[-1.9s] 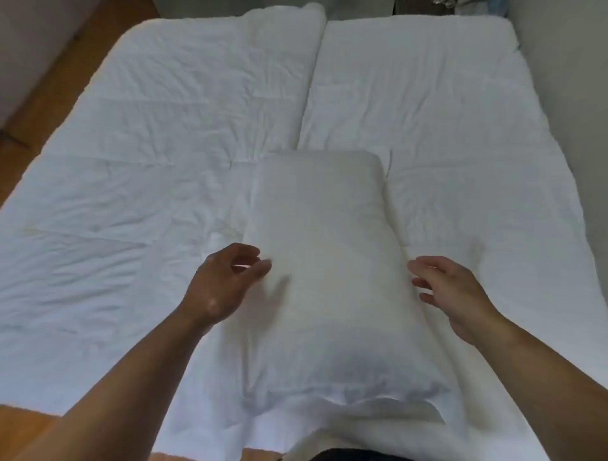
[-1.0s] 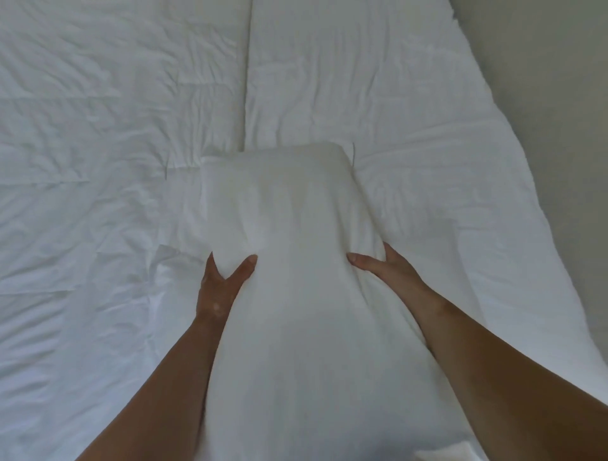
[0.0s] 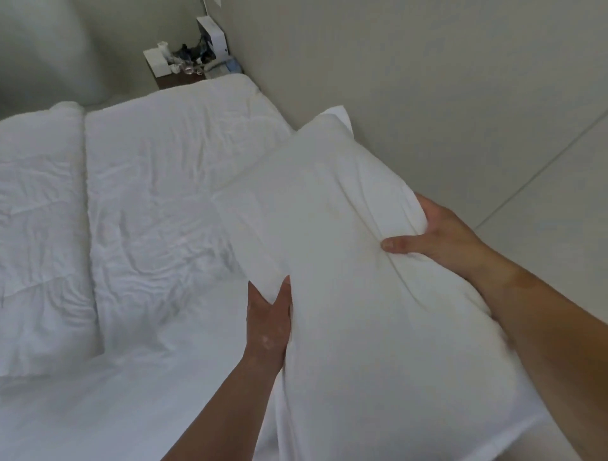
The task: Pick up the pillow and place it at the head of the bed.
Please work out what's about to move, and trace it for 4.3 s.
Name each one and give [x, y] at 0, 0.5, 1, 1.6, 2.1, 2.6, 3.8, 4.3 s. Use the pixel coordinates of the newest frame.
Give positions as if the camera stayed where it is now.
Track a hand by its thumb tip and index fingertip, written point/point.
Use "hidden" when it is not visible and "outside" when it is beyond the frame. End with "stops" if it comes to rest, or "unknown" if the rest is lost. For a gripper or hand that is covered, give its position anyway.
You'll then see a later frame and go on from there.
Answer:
white pillow: [366, 295] [423, 276] [401, 293] [415, 288] [402, 285] [391, 279] [414, 229] [406, 236]
left hand: [295, 272]/[274, 256] [375, 286]/[353, 274] [380, 309]/[353, 310] [401, 230]/[410, 195] [367, 231]/[387, 219] [354, 204]/[364, 192] [370, 153]/[380, 140] [370, 159]/[384, 149]
right hand: [383, 248]/[386, 197] [434, 263]/[430, 215] [430, 295]/[435, 252] [436, 306]/[437, 261] [431, 324]/[455, 272] [476, 357]/[485, 324] [498, 304]/[523, 287] [482, 300]/[509, 276]

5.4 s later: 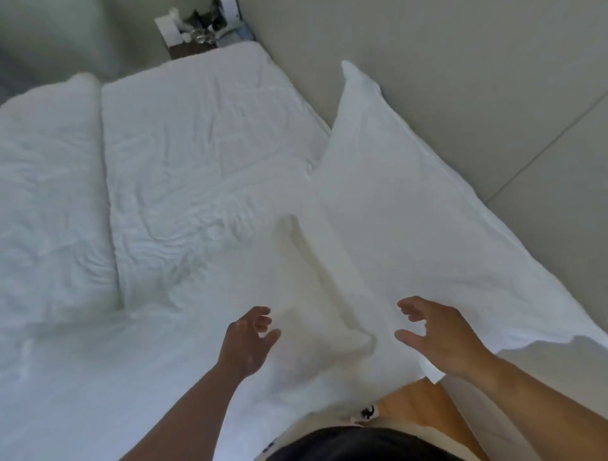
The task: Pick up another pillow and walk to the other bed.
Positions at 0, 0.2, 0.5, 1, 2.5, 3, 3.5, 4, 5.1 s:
white pillow: [190, 347] [190, 347] [190, 347] [190, 347] [149, 402] outside outside outside hidden
left hand: [279, 334]/[271, 317] [264, 413]/[252, 399] outside [199, 415]/[211, 436] outside outside unknown
right hand: [395, 336]/[398, 308] [374, 366]/[372, 339] [338, 381]/[332, 357] [197, 339]/[198, 307] [90, 372]/[135, 349] outside outside unknown

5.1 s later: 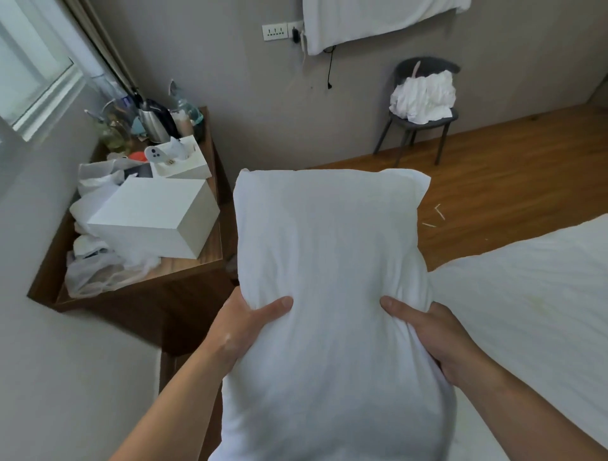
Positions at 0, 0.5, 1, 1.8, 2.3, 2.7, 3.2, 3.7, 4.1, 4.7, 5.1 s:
white pillow: [334, 314] [322, 192] [357, 126] [448, 94] [530, 77] [590, 57] outside outside outside outside outside
left hand: [296, 300]/[277, 279] [300, 169]/[285, 174] [344, 102]/[334, 114] [440, 81]/[438, 70] [525, 58]/[514, 68] [592, 32]/[579, 50] outside outside outside outside outside
right hand: [382, 299]/[386, 298] [354, 181]/[364, 183] [383, 122]/[390, 127] [470, 93]/[478, 101] [555, 74]/[561, 81] outside outside outside outside outside outside

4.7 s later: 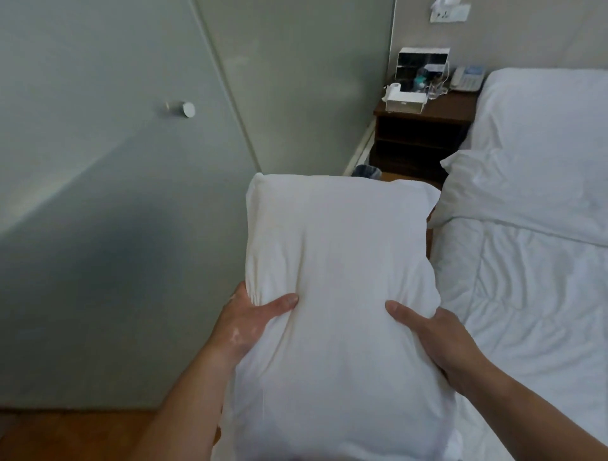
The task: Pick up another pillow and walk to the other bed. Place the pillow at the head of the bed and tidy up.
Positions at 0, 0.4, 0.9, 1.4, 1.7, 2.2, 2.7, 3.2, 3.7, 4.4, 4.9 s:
white pillow: [342, 314] [359, 208] [394, 129] [436, 71] [446, 54] [464, 34] [519, 22] [573, 12] [606, 20] [581, 63] [578, 54]
left hand: [299, 298]/[272, 280] [327, 189]/[316, 187] [371, 113]/[364, 120] [419, 52]/[405, 67] [430, 37]/[422, 48] [451, 18]/[450, 28] [502, 12]/[501, 19] outside/[556, 9] [600, 0]/[603, 15] [583, 43]/[579, 59] [578, 31]/[564, 53]
right hand: [389, 302]/[399, 303] [397, 203]/[406, 210] [425, 122]/[431, 130] [465, 65]/[469, 73] [472, 48]/[477, 56] [488, 30]/[494, 39] [546, 19]/[550, 28] [600, 12]/[605, 24] outside [596, 64]/[588, 82] outside

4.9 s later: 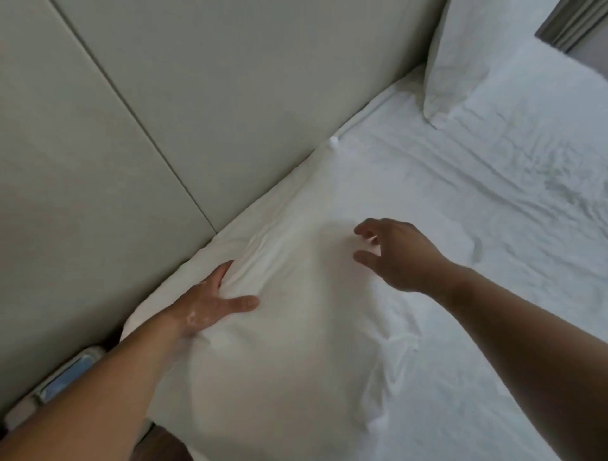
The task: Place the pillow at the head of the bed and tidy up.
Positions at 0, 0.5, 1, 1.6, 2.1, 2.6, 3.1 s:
white pillow: [309, 318] [288, 313] [295, 324] [229, 268] [220, 245] [201, 238] [213, 244]
left hand: [260, 300]/[239, 258] [217, 342]/[211, 303] [211, 360]/[207, 344] [108, 293]/[84, 275] [98, 314]/[51, 270] [44, 273]/[2, 267] [77, 280]/[36, 281]
right hand: [353, 255]/[355, 233] [307, 224]/[277, 193] [313, 235]/[304, 212] [311, 161]/[308, 136] [337, 140]/[296, 85] [321, 113]/[324, 77] [321, 137]/[311, 95]

